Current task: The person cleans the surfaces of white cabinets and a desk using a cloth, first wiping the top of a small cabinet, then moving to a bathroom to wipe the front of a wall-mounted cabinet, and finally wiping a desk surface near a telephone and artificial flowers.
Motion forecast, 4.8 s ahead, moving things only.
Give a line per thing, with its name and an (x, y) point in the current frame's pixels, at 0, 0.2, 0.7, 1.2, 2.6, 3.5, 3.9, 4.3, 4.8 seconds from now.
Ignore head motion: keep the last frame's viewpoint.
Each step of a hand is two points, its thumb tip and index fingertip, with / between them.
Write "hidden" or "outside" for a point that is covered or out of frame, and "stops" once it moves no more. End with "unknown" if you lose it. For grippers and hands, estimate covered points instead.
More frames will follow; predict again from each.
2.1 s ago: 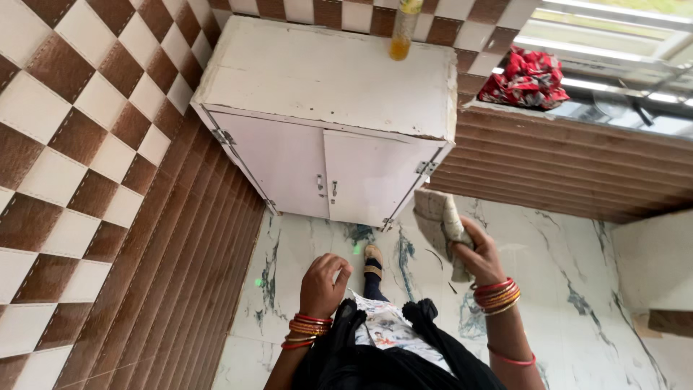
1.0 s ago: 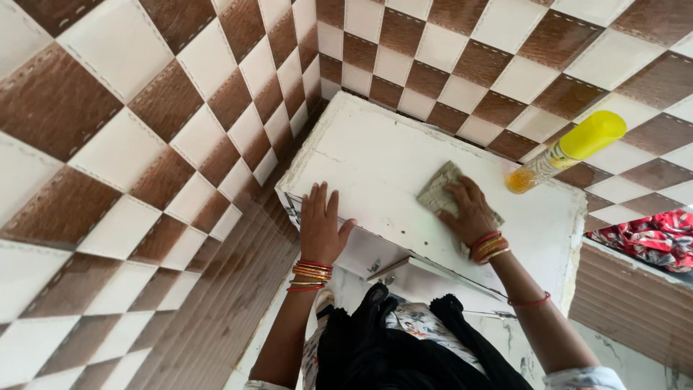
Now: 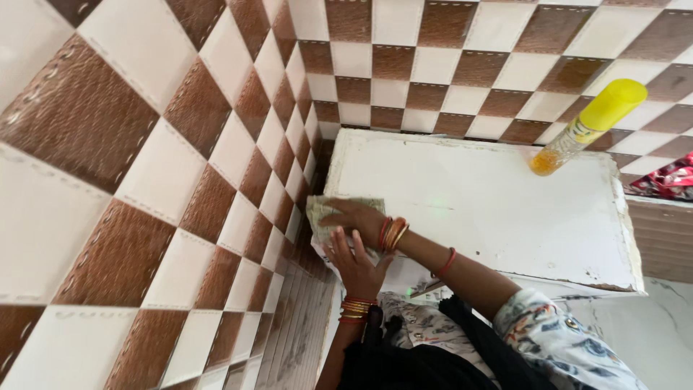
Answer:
grey-beige cleaning rag: (341, 218) (388, 226) (460, 179) (451, 156) (549, 227) (600, 184) (591, 243) (578, 260) outside
spray bottle with yellow cap: (585, 129) (585, 129) (585, 129) (585, 129) (534, 131) (501, 126) (492, 128) stops
left hand: (397, 254)/(355, 231) (406, 269)/(369, 235) (396, 256)/(361, 220) (392, 255)/(363, 221) (553, 159)/(530, 131) (516, 161)/(488, 126) (539, 219)/(519, 176) (582, 266)/(586, 263) outside
right hand: (343, 234)/(322, 223) (389, 240)/(370, 228) (443, 192)/(456, 161) (444, 170)/(442, 146) (541, 248)/(532, 216) (599, 200)/(598, 170) (587, 260)/(586, 231) (557, 274)/(556, 249) outside

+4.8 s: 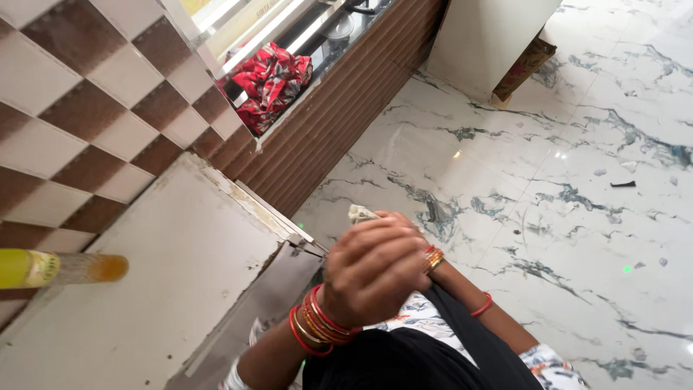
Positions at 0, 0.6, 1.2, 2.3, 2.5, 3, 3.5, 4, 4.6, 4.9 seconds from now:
grey-beige cleaning rag: (362, 214) (461, 198) (484, 55) outside outside outside hidden hidden hidden hidden
left hand: (434, 274)/(424, 255) (604, 223)/(641, 212) (514, 2)/outside outside outside outside outside outside outside outside
right hand: (377, 236)/(367, 224) (477, 215)/(465, 193) (496, 76)/(491, 59) outside outside outside outside outside outside outside/(571, 5)

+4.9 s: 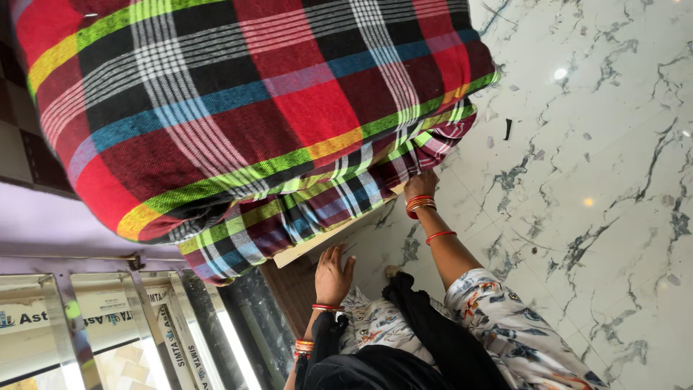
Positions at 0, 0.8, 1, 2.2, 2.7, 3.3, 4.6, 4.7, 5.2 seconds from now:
grey-beige cleaning rag: hidden (483, 215) (518, 204) outside outside outside outside outside outside
left hand: (353, 256)/(344, 243) (493, 206)/(491, 204) (541, 182)/(530, 185) outside outside outside outside outside outside
right hand: (406, 181)/(410, 184) (486, 225)/(470, 216) (513, 216)/(501, 203) (599, 6)/outside outside outside outside outside outside

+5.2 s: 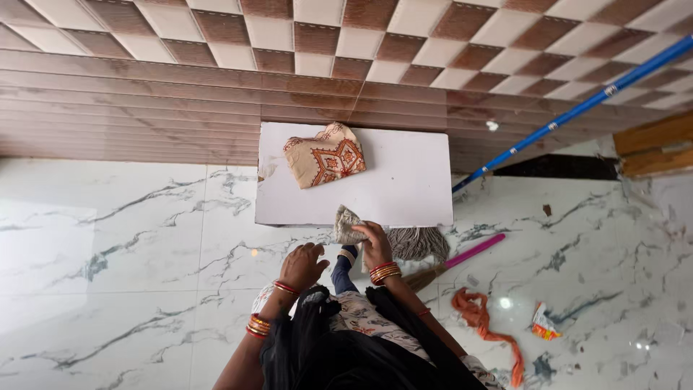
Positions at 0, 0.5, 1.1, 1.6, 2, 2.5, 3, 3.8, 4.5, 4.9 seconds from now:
grey-beige cleaning rag: (349, 226) (379, 186) (431, 182) (369, 143) (275, 147) (325, 167) (413, 197) (414, 203) (428, 141) (448, 194)
folded beige cloth with orange pattern: (324, 156) (324, 156) (324, 167) (330, 223) (299, 251) (295, 216) (311, 145) stops
left hand: (327, 263)/(322, 254) (345, 226)/(338, 212) (331, 177)/(329, 155) (328, 230)/(329, 217) (302, 259)/(292, 246) (295, 226)/(286, 215) (332, 179)/(316, 149) (366, 227)/(360, 201) (357, 228)/(359, 198) (358, 226)/(361, 196)
right hand: (367, 239)/(355, 227) (389, 206)/(384, 190) (422, 185)/(434, 175) (362, 150)/(372, 135) (275, 153)/(273, 133) (329, 176)/(324, 168) (408, 204)/(416, 190) (417, 214)/(416, 203) (430, 155)/(429, 141) (446, 211)/(449, 193)

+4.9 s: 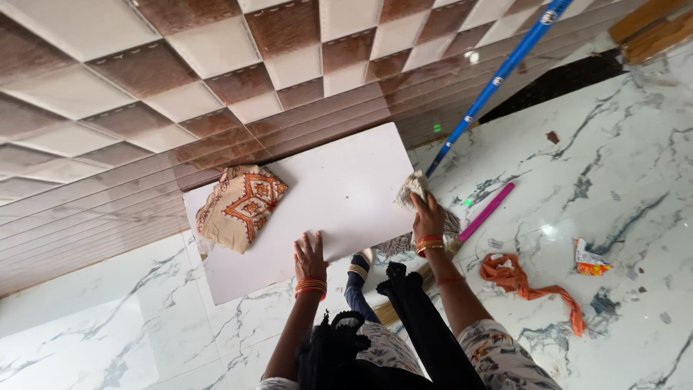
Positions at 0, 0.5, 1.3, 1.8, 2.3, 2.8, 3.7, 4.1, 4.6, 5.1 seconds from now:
grey-beige cleaning rag: (412, 192) (374, 347) outside outside outside outside outside outside outside outside
left hand: (328, 264)/(317, 232) outside outside/(362, 377) outside outside outside outside outside outside outside
right hand: (417, 211)/(411, 192) (385, 362)/(376, 346) outside/(368, 366) outside/(398, 364) outside outside outside outside outside outside

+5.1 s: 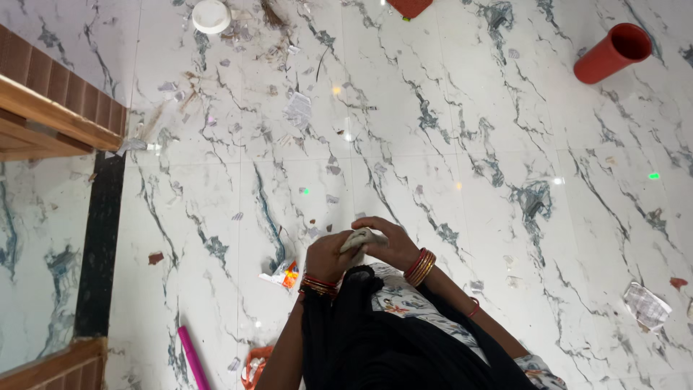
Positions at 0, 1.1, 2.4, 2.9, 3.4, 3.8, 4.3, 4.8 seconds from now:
grey-beige cleaning rag: (361, 242) outside outside outside outside outside outside outside
left hand: (358, 245)/(355, 235) outside outside outside outside outside outside outside
right hand: (363, 248)/(356, 224) outside outside outside outside outside outside outside

